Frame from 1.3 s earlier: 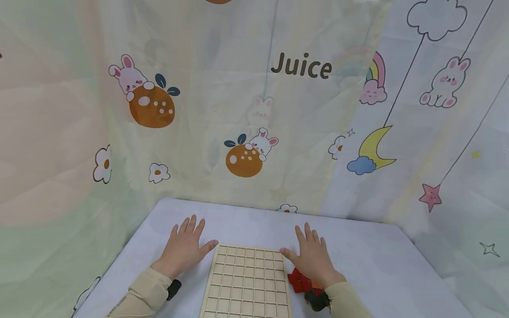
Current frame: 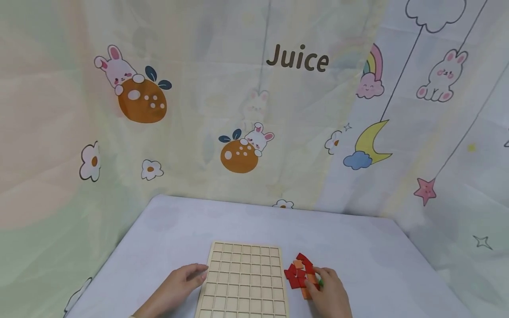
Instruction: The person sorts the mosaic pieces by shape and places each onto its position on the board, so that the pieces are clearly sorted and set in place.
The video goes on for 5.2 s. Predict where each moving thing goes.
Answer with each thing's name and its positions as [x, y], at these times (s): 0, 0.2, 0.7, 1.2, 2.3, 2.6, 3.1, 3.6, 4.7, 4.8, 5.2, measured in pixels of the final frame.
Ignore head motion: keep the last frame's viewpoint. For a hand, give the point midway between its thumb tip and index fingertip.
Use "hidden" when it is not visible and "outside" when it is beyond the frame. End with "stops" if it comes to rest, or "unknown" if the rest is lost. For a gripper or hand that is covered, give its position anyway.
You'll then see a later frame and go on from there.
green square tile: [318, 278] [323, 284] [325, 282] [324, 281] [287, 271] [281, 274] [280, 278] [278, 281] stops
left hand: [208, 273] [208, 276] [209, 283] [210, 288] stops
right hand: [312, 279] [316, 281] [329, 285] [330, 285] [290, 275] [283, 278] [281, 281] [280, 285] [294, 278] [297, 277] [312, 275]

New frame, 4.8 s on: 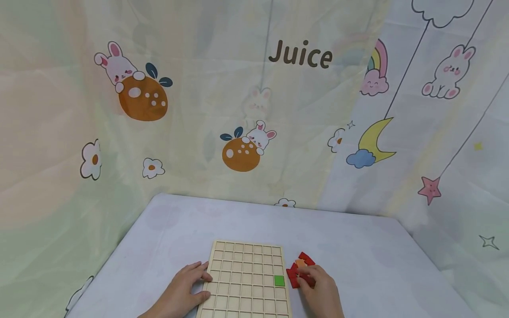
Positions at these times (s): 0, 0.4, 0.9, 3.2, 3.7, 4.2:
orange square tile: [313, 277] [313, 277] [313, 278] [313, 277] [313, 275] [305, 272]
right hand: [300, 276] [314, 274] [320, 278] [317, 283] [319, 281] [309, 276]

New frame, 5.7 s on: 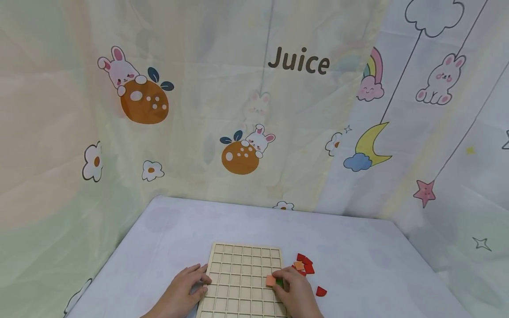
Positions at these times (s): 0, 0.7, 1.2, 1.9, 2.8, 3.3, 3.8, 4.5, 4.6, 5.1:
right hand: [273, 283] [270, 285] [270, 284] [288, 276] [308, 281] [306, 285] stops

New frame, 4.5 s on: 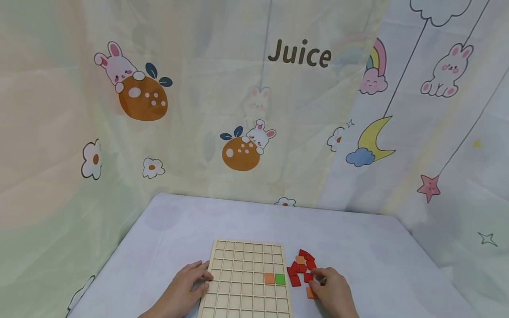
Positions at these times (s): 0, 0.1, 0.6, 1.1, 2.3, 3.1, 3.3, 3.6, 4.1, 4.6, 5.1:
red square tile: [308, 277] [308, 277] [307, 278] [301, 274] [276, 277] [266, 278] [265, 278] [262, 278] stops
right hand: [313, 281] [313, 282] [311, 282] [304, 277] [278, 281] [268, 283] [266, 282] [264, 282] [262, 282] [260, 282] [263, 278]

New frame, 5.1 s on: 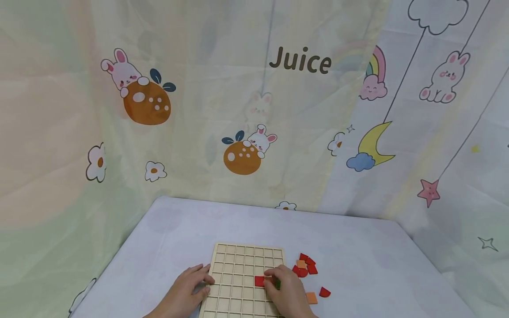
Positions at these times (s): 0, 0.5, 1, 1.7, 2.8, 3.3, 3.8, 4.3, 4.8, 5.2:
red square tile: [312, 269] [312, 269] [312, 269] [313, 267] [313, 270] [313, 271] [313, 270] [302, 268] [287, 270] [278, 272]
right hand: [264, 281] [282, 275] [298, 270] [314, 271] [319, 275] [317, 276] [317, 273] [303, 270] [289, 273] [278, 275]

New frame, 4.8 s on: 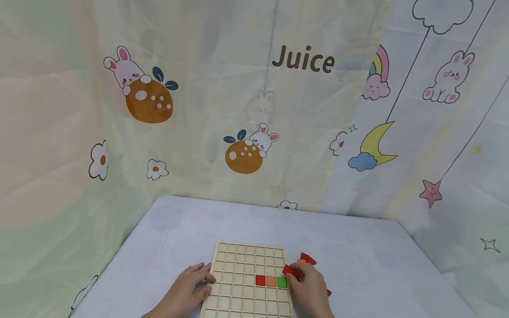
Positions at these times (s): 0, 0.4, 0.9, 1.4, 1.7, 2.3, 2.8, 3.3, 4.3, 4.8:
red square tile: [288, 269] [279, 271] [270, 274] [263, 276] [259, 277] [253, 279] stops
right hand: [290, 272] [279, 274] [270, 276] [263, 279] [259, 279] [253, 281] [251, 282] [250, 282] [252, 280] [260, 275]

